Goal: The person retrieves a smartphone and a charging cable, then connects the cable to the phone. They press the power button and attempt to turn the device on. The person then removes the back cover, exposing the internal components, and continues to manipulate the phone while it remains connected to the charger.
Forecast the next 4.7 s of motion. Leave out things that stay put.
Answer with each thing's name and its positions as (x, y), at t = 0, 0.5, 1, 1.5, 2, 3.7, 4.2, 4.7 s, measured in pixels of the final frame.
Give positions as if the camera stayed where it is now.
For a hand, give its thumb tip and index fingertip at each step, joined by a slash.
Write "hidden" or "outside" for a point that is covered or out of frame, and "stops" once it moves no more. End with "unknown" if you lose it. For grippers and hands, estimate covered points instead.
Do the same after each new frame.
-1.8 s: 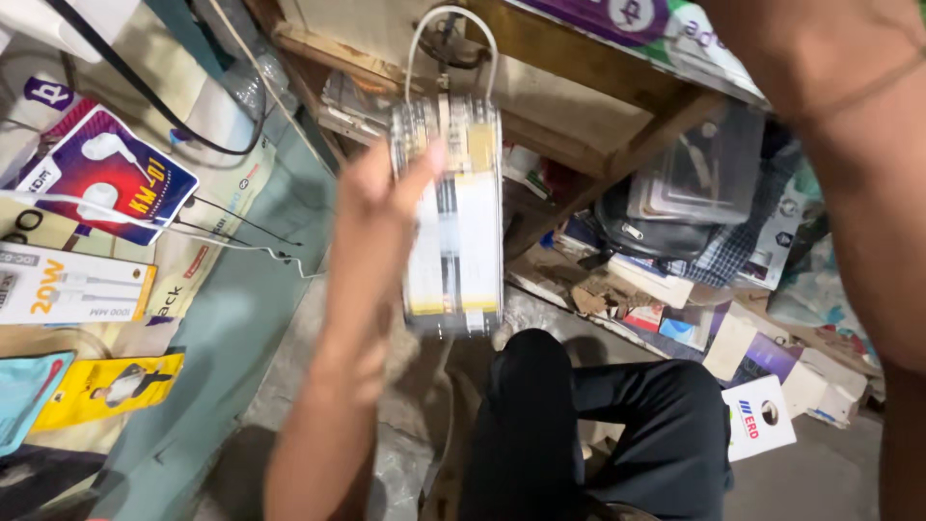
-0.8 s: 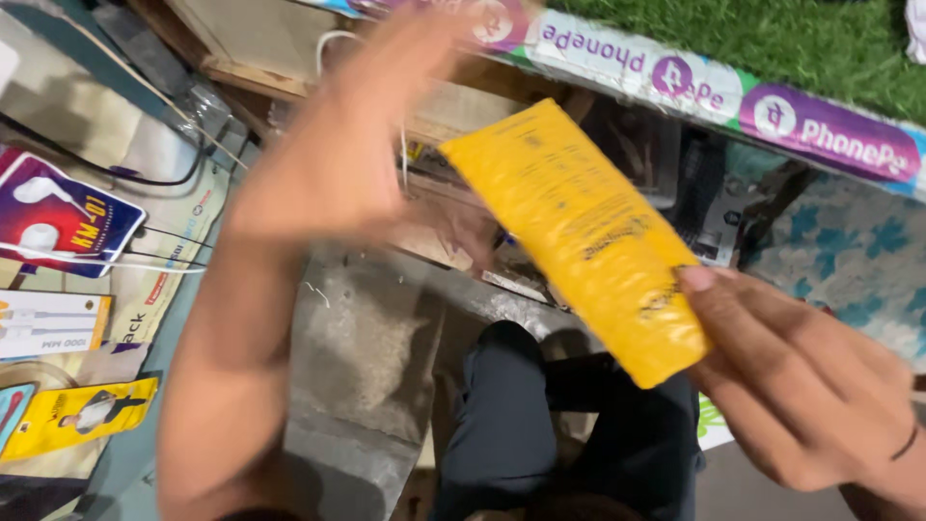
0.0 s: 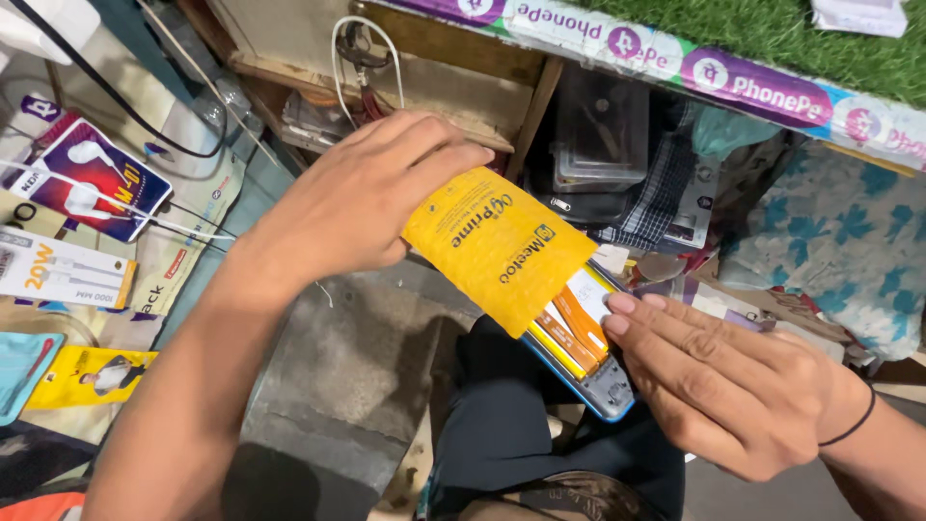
yellow padded sleeve: (495, 243) outside hidden hidden hidden hidden hidden hidden
blue smartphone without back cover: (567, 330) (627, 301) (592, 280) (481, 376) (469, 405) (512, 313) (502, 291) (525, 293)
left hand: (416, 219)/(480, 156) (362, 23)/outside (408, 27)/(392, 1) (389, 354)/(501, 306) (392, 366)/(493, 341) unknown
right hand: (646, 354)/(667, 352) (701, 360)/(725, 358) (670, 335)/(691, 349) (532, 441)/(538, 442) (483, 489)/(523, 413) (561, 335)/(489, 307) (557, 295)/(485, 275) (577, 297)/(505, 274)

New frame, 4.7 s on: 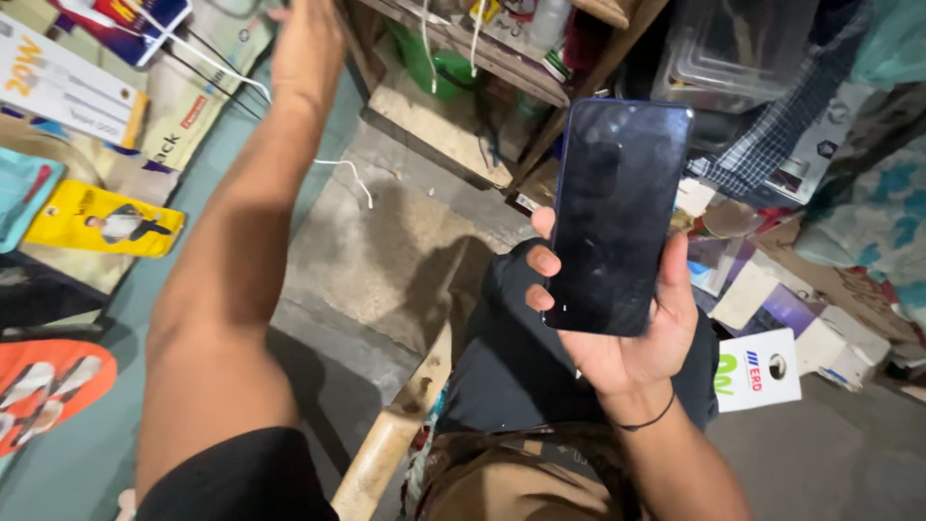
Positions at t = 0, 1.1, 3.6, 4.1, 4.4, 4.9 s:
blue smartphone without back cover: (618, 217) (648, 225) (756, 220) (752, 224) (755, 232) (736, 227)
white charging cable with orange wrap: hidden (313, 158) hidden hidden hidden (443, 213)
right hand: (688, 233)/(597, 189) (724, 245)/(635, 193) (817, 253)/(752, 189) (818, 260)/(747, 187) (819, 267)/(747, 194) (805, 253)/(746, 188)

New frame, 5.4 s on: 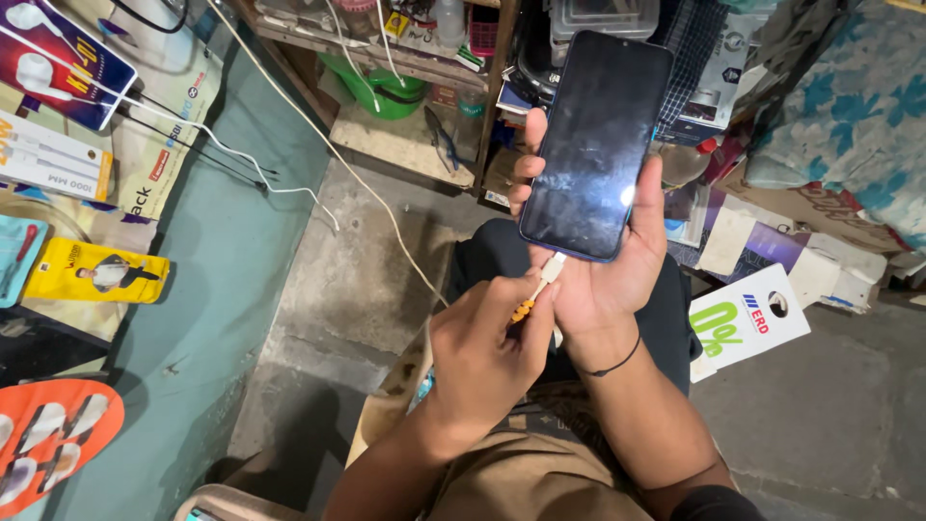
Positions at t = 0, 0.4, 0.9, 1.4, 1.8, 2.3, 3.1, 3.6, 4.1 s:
blue smartphone without back cover: (596, 146) (603, 149) (601, 153) (585, 159) (585, 165) (547, 201) (518, 227) (519, 231) (517, 236)
white charging cable with orange wrap: (362, 185) (361, 199) (372, 199) (373, 194) (371, 193) (377, 196) (367, 204) stops
left hand: (552, 287)/(534, 281) (554, 295)/(532, 291) (551, 291)/(531, 293) (545, 288)/(528, 294) (547, 298)/(528, 299) (495, 256)/(472, 205) (504, 230)/(500, 230) (510, 243)/(507, 226) (506, 246)/(505, 229)
right hand: (659, 160)/(577, 114) (668, 170)/(574, 123) (663, 179)/(559, 140) (650, 183)/(553, 145) (646, 192)/(550, 152) (608, 220)/(523, 198) (572, 236)/(503, 218) (577, 244)/(520, 232) (575, 252)/(521, 239)

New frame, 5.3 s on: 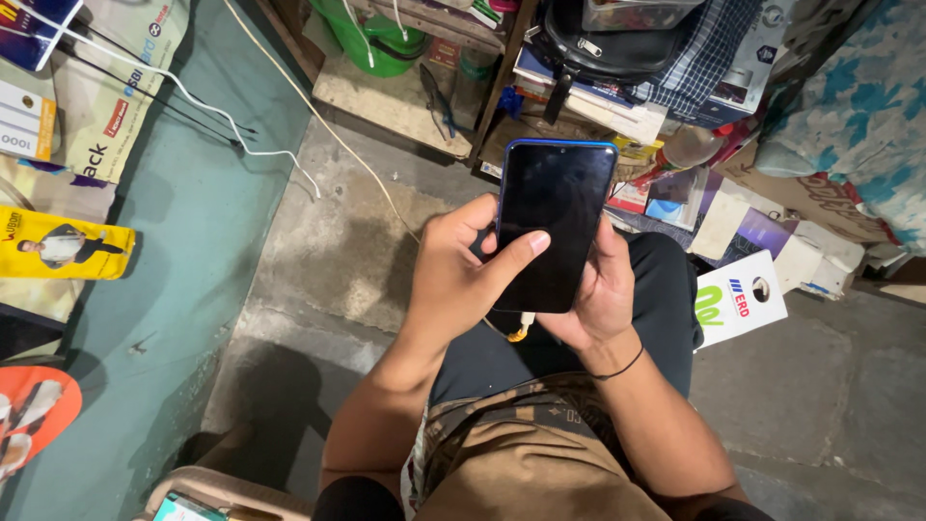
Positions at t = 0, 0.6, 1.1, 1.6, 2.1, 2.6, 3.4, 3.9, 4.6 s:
left hand: (540, 238)/(535, 223) (537, 234)/(534, 221) (513, 219)/(511, 242) (515, 219)/(513, 241) (563, 286)/(508, 119) (573, 239)/(541, 120) (595, 244)/(569, 136) (605, 163)/(568, 153) (563, 157)/(576, 148)
right hand: (608, 219)/(537, 201) (605, 219)/(533, 202) (608, 213)/(536, 197) (608, 215)/(538, 197) (608, 219)/(542, 191) (611, 219)/(546, 197) (603, 220)/(544, 206) (607, 225)/(519, 217) (615, 224)/(522, 213)

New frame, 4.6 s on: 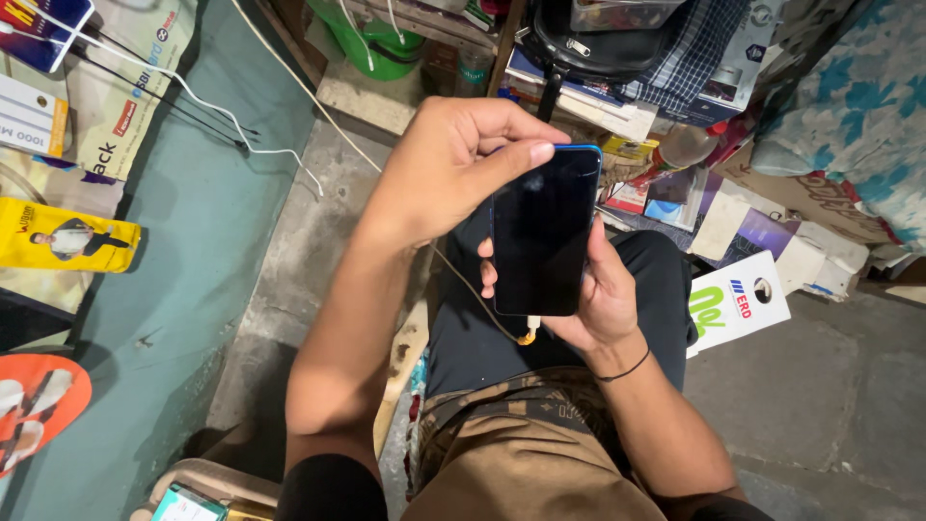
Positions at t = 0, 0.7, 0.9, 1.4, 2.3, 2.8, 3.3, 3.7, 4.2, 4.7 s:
blue smartphone without back cover: (544, 230) (562, 214) (558, 213) (551, 211) (552, 214) (546, 218) (553, 211) (554, 209) (561, 210) (563, 206)
left hand: (545, 150)/(559, 142) (568, 306)/(565, 112) (541, 306)/(559, 111) (542, 282)/(540, 107) (573, 261)/(560, 102) (530, 201)/(549, 111) (542, 309)/(551, 102) (550, 261)/(545, 90) (576, 263)/(574, 101) (589, 200)/(572, 99)
right hand: (601, 217)/(511, 207) (607, 209)/(541, 190) (605, 201)/(539, 178) (604, 202)/(534, 187) (598, 205)/(542, 189) (604, 205)/(524, 195) (610, 200)/(533, 184) (611, 199)/(535, 184) (612, 202)/(547, 189) (612, 199)/(550, 184)

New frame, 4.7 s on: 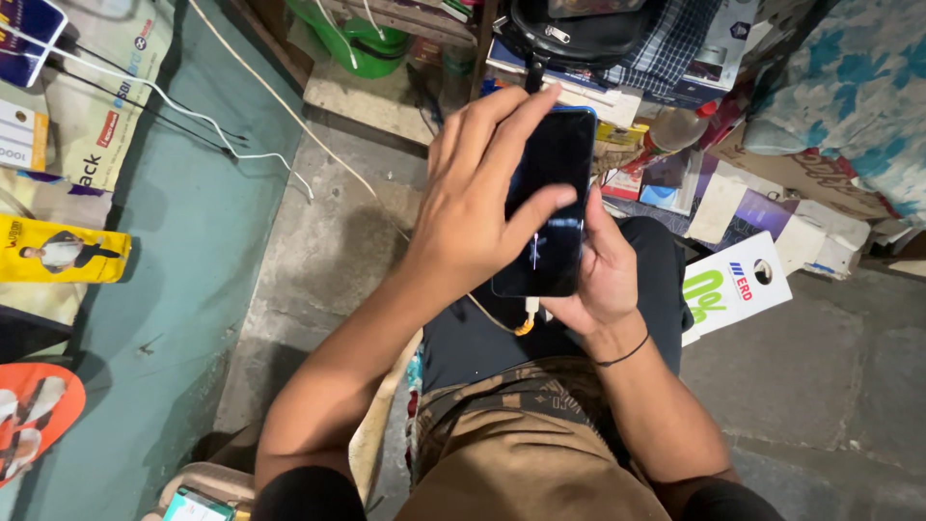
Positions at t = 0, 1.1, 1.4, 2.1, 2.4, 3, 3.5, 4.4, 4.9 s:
blue smartphone without back cover: (544, 201) (527, 215) (530, 211) (529, 206) (521, 201) (500, 190) (456, 197) (457, 197) (459, 205)
white charging cable with orange wrap: (362, 179) (367, 171) (360, 183) (355, 173) (360, 175) (377, 161) (345, 152) (319, 150) (329, 161)
left hand: (565, 195)/(538, 95) (571, 161)/(521, 130) (538, 132)/(531, 112) (505, 128)/(518, 104) (468, 102)/(497, 97) (437, 196)/(448, 152) (422, 203)/(459, 149) (376, 179)/(490, 152) (374, 185)/(491, 160)
right hand: (593, 191)/(529, 180) (585, 202)/(506, 193) (589, 196)/(501, 195) (587, 191)/(501, 186) (579, 184)/(492, 184) (551, 184)/(495, 162) (466, 219)/(470, 159) (492, 235)/(510, 188) (495, 246)/(523, 200)

